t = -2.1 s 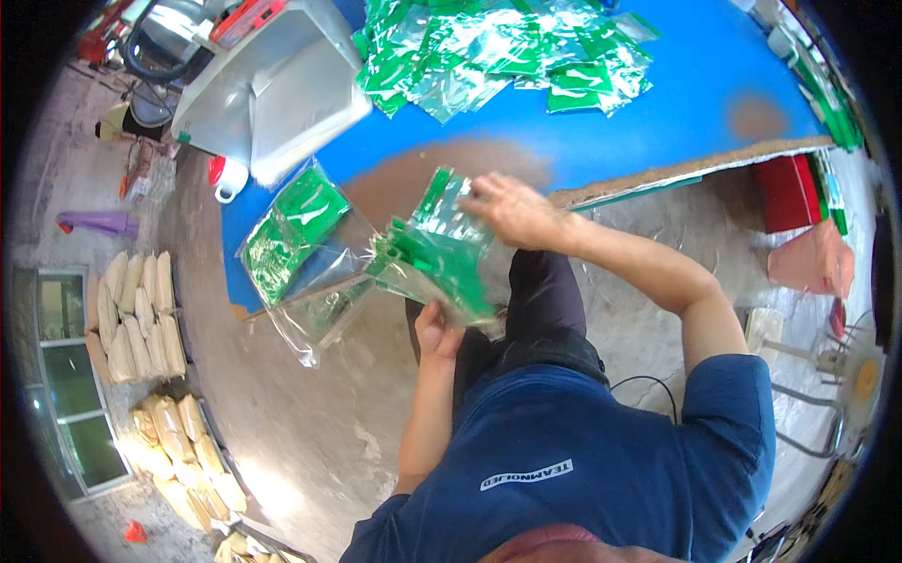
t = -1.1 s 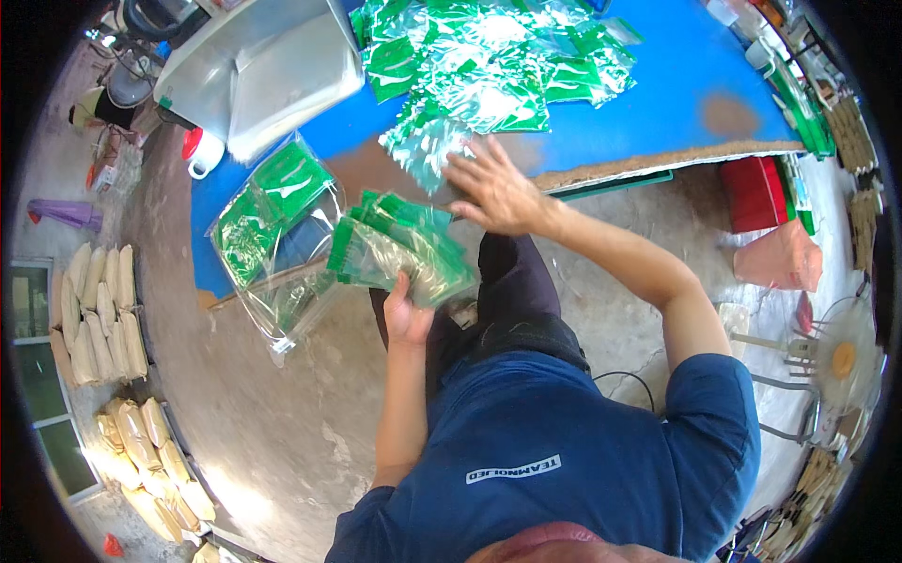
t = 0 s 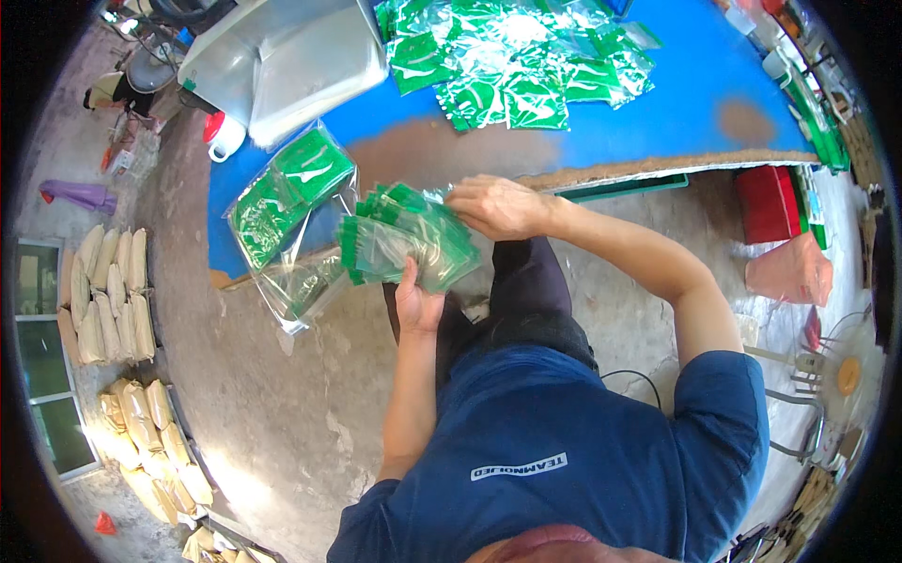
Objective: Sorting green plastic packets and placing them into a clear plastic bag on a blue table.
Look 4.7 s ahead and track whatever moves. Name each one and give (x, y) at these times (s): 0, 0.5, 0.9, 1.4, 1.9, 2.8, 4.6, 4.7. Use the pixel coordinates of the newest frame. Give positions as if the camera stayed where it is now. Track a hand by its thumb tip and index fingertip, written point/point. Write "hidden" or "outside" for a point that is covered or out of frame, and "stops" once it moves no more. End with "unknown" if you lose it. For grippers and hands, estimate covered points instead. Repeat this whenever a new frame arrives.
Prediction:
stack of green plastic packets: (409, 236) (408, 260) (434, 236) (439, 220) (438, 227) (427, 243) (439, 133) (449, 142)
green plastic packet: (474, 101) (458, 166) hidden hidden hidden hidden hidden hidden
green plastic packet: (537, 101) (537, 101) (501, 143) hidden hidden hidden hidden hidden
left hand: (408, 258)/(419, 237) (407, 282)/(422, 256) (422, 263)/(435, 241) (429, 244)/(448, 226) (423, 255)/(446, 233) (418, 271)/(435, 248) (459, 164)/(411, 106) (459, 161)/(402, 104)
right hand: (465, 211)/(450, 193) (478, 183)/(469, 169) (506, 188)/(508, 155) (534, 97)/(541, 80) (495, 205)/(480, 198) (475, 187)/(448, 158) (460, 184)/(464, 114) (468, 182)/(475, 111)

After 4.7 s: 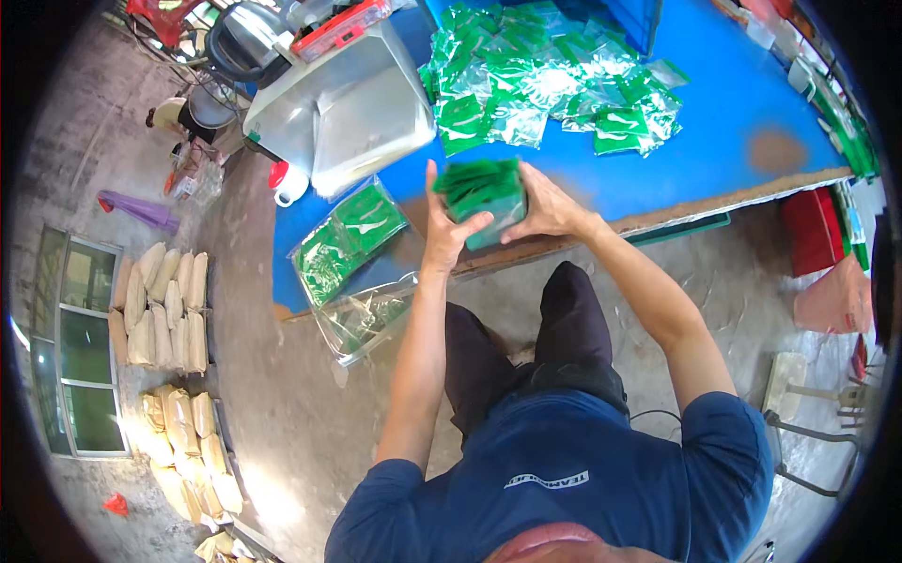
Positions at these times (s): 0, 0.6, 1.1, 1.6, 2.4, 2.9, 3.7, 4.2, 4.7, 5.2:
stack of green plastic packets: (482, 200) (479, 192) (487, 209) (500, 276) (508, 279) (492, 263) (497, 216) (504, 268) (499, 297) (444, 311)
left hand: (489, 218)/(439, 167) (499, 234)/(451, 176) (508, 254)/(486, 211) (492, 321)/(487, 263) (512, 312)/(479, 250) (504, 298)/(482, 236) (496, 253)/(475, 232) (460, 267)/(439, 239) (436, 283)/(432, 261) (361, 287)/(358, 276)
right hand: (501, 235)/(504, 169) (500, 233)/(500, 173) (508, 257)/(504, 196) (515, 274)/(476, 302) (515, 290)/(482, 231) (522, 246)/(520, 186) (509, 231)/(537, 187) (495, 276)/(497, 233) (485, 314)/(479, 270) (435, 299)/(435, 288)

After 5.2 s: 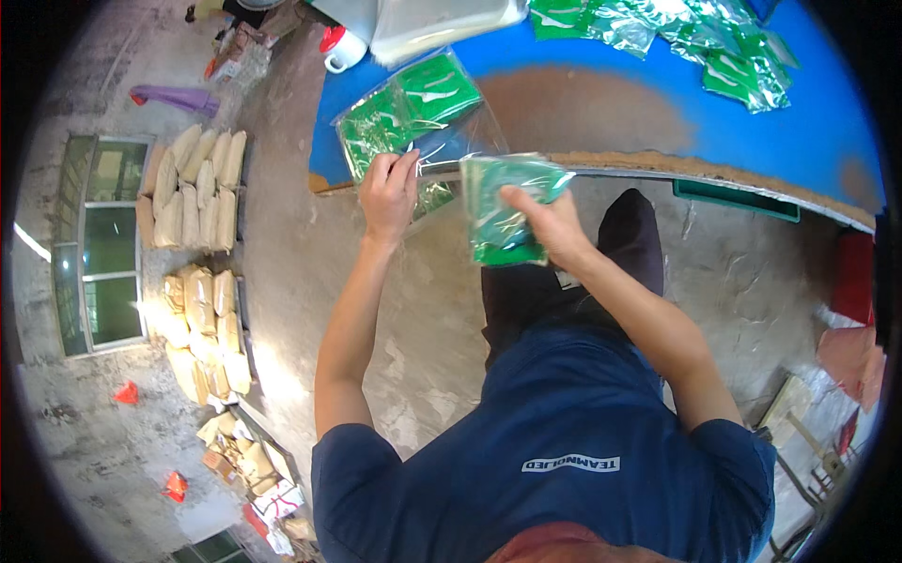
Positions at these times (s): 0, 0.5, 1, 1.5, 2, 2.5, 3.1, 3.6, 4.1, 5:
stack of green plastic packets: (510, 208) (466, 164) (483, 121) hidden hidden hidden hidden hidden hidden hidden
clear plastic bag with green packets: (416, 124) (460, 132) (464, 130) (492, 125) (498, 134) (499, 137) (494, 132) (498, 134) (509, 135) (446, 106)
left hand: (415, 164)/(415, 151) (455, 113)/(449, 105) (483, 73)/(475, 74) (429, 108)/(428, 103) (445, 119)/(437, 107) (473, 82)/(475, 73) (456, 101)/(446, 91) (471, 113)/(451, 69) (541, 157)/(522, 103) (466, 118)/(450, 75)
right hand: (503, 192)/(504, 180) (442, 129)/(432, 133) (534, 102)/(466, 114) (477, 100)/(458, 104) (507, 140)/(505, 160) (538, 82)/(550, 100) (499, 119)/(506, 138) (519, 234)/(507, 225) (590, 10)/outside (592, 25)/outside

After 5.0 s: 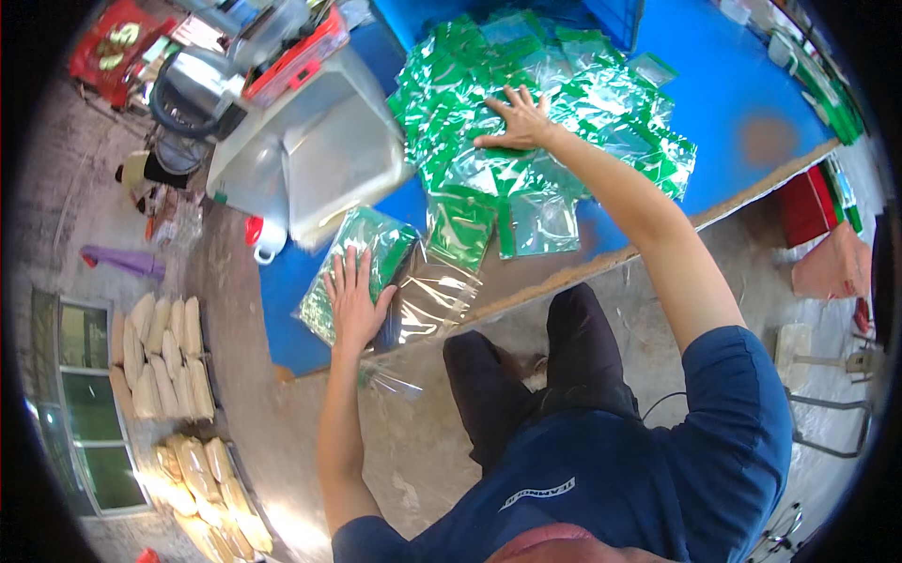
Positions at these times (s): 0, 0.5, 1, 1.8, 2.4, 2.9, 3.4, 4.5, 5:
clear plastic bag with green packets: (369, 279) (335, 317) stops
stack of green plastic packets: hidden hidden (484, 289) (474, 312) (471, 320) (438, 335) (455, 345) (447, 323) (443, 338)
left hand: (390, 288)/(364, 252) (372, 327)/(365, 307) (501, 341)/(507, 335) (483, 327)/(480, 315) (489, 338)/(484, 316) (460, 353)/(449, 333) (472, 364)/(463, 343) (466, 352)/(453, 325) (461, 356)/(452, 334)
right hand: (474, 149)/(486, 100) (465, 251)/(461, 189) (514, 284)/(509, 279) (502, 244)/(506, 206) (515, 294)/(508, 298) (492, 307)/(480, 274) (490, 300)/(475, 263) (492, 292)/(481, 287) (477, 299)/(467, 276)

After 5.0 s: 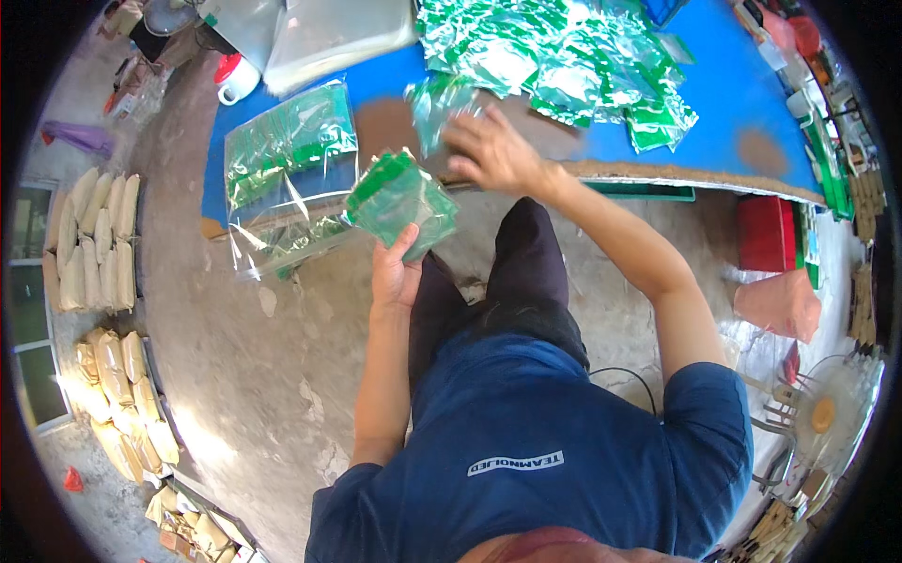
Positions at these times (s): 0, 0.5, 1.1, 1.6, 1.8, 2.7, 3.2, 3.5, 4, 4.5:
stack of green plastic packets: (402, 204) (413, 199) (386, 222) (385, 222) (392, 213) (391, 208) (382, 209) (384, 216) (397, 206) (392, 208)
green plastic packet: hidden hidden (459, 112) (442, 146) (426, 155) hidden hidden hidden hidden hidden
left hand: (418, 226)/(411, 204) (422, 228)/(417, 206) (392, 254)/(397, 226) (391, 251)/(389, 223) (397, 243)/(406, 211) (403, 236)/(396, 210) (391, 240)/(386, 216) (391, 252)/(388, 225) (401, 243)/(397, 213) (399, 232)/(397, 208)
right hand: (454, 163)/(449, 140) (454, 181)/(447, 158) (479, 175)/(467, 153) (457, 178)/(458, 154) (450, 179)/(443, 181) (443, 174)/(435, 145) (427, 168)/(422, 154) (433, 135)/(434, 96) (452, 131)/(455, 96) (451, 140)/(441, 115)

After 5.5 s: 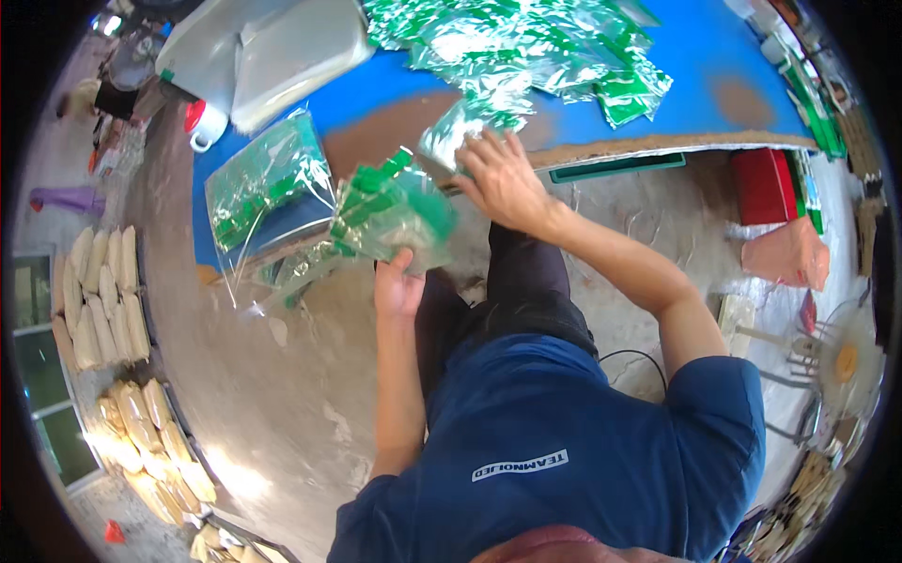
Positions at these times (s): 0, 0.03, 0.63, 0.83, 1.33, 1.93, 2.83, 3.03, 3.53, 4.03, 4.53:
stack of green plastic packets: (395, 214) (395, 209) (412, 203) (407, 200) (401, 216) (401, 224) (382, 231) (377, 239) (380, 224) (374, 232) (379, 232)
green plastic packet: hidden hidden hidden hidden hidden hidden (390, 111) (382, 129) hidden hidden hidden
left hand: (402, 252)/(395, 225) (404, 249)/(395, 221) (412, 245)/(413, 219) (404, 249)/(407, 222) (396, 254)/(399, 231) (413, 253)/(403, 226) (390, 262)/(385, 236) (379, 285)/(380, 247) (376, 269)/(377, 233) (377, 271)/(377, 234) (379, 280)/(385, 235)
right hand: (455, 175)/(464, 148) (451, 194)/(454, 168) (500, 97)/(519, 73) (463, 187)/(464, 157) (493, 183)/(487, 155) (421, 146)/(419, 127) (425, 192)/(414, 175) (410, 167)/(399, 142) (412, 143)/(415, 113) (439, 197)/(417, 166) (433, 208)/(418, 187)

